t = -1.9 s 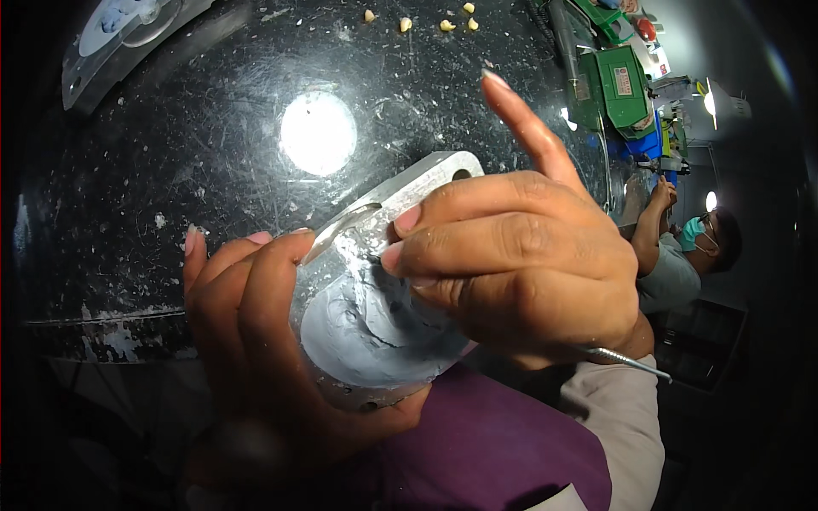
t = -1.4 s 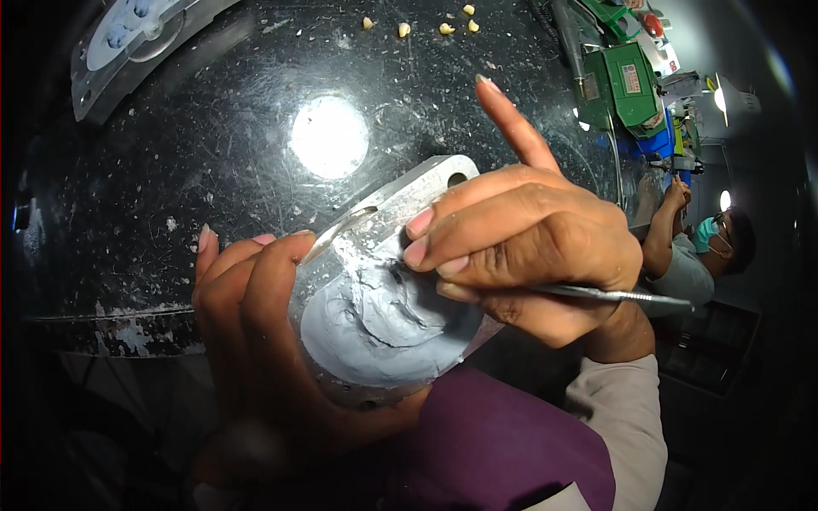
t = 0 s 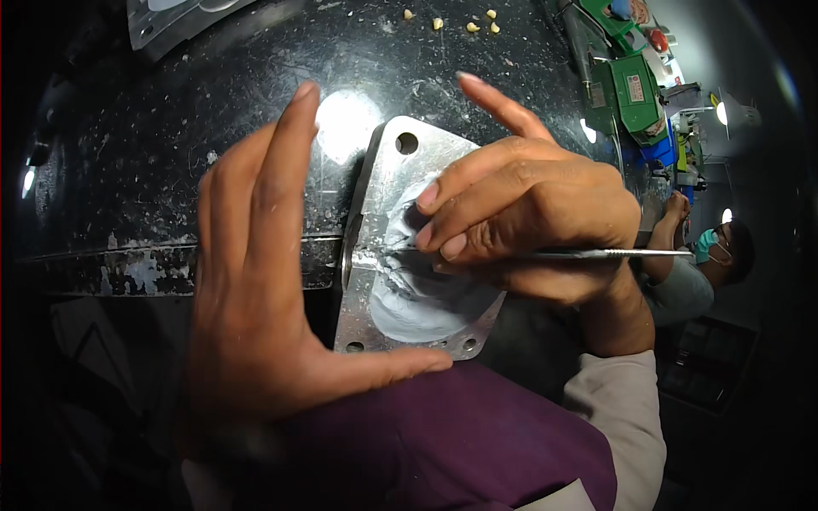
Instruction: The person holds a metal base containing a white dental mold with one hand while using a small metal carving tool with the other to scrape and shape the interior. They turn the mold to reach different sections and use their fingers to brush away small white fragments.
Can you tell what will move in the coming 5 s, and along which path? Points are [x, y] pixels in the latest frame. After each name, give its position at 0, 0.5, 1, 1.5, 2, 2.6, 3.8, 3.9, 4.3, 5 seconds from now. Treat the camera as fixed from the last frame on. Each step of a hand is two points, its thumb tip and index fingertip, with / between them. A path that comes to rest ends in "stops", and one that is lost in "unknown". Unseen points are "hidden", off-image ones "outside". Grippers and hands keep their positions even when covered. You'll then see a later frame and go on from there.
metal flask base with white dental mold: [409, 255] [399, 246] [405, 245] [417, 227] [414, 233] [415, 231] [409, 221] [411, 231] [411, 226] [418, 223]
metal carving tool: [550, 255] [618, 320] [578, 322] [545, 323] [542, 324] [543, 330] [595, 365] [599, 368] [550, 338] [574, 386]
left hand: [415, 343]/[324, 103] [399, 299]/[410, 101] [405, 307]/[405, 107] [415, 258]/[387, 79] [442, 283]/[387, 96] [433, 280]/[398, 106] [424, 266]/[401, 104] [428, 272]/[405, 106] [451, 295]/[399, 106] [425, 270]/[409, 106]
right hand: [445, 268]/[468, 262] [441, 262]/[483, 272] [479, 234]/[497, 255] [461, 295]/[467, 289] [443, 308]/[466, 319] [445, 304]/[462, 318] [437, 304]/[467, 313] [449, 297]/[468, 303] [443, 294]/[459, 305] [439, 297]/[466, 306]

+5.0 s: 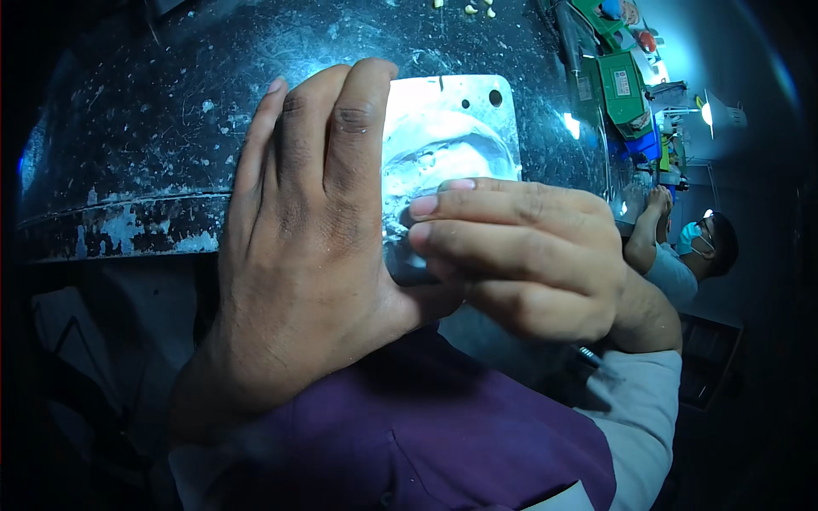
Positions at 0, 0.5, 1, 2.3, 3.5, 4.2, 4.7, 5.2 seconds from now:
metal flask base with white dental mold: [415, 183] [411, 183] [411, 190] [424, 200] [409, 199] [412, 197] [428, 210] [422, 215]
metal carving tool: [585, 354] hidden hidden [613, 288] [540, 298] [547, 286] [586, 197] [574, 164]
left hand: [418, 240]/[417, 58] [429, 253]/[399, 61] [413, 256]/[409, 58] [393, 262]/[398, 65] [398, 260]/[397, 61] [396, 259]/[398, 61] [419, 274]/[411, 55] [432, 299]/[454, 57]
right hand: [436, 262]/[467, 269] [458, 252]/[485, 269] [460, 245]/[493, 262] [486, 251]/[497, 239] [432, 236]/[455, 246] [439, 232]/[467, 245] [474, 190]/[491, 180] [481, 220]/[485, 197]

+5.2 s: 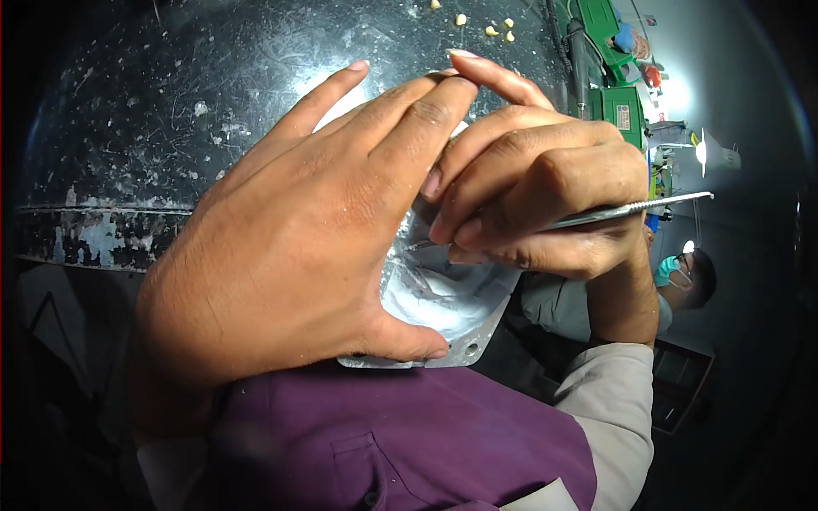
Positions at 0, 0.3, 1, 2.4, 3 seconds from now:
metal flask base with white dental mold: [422, 249] [420, 248] [424, 250] [413, 268] [430, 256]
metal carving tool: [582, 220] [569, 200] [573, 205] [630, 287] [583, 190]
left hand: [421, 327]/[476, 89] [416, 324]/[475, 97] [418, 324]/[473, 105] [412, 322]/[494, 106] [411, 315]/[413, 104]
right hand: [484, 265]/[489, 240] [477, 263]/[498, 235] [479, 267]/[505, 237] [443, 259]/[492, 268] [583, 202]/[587, 189]

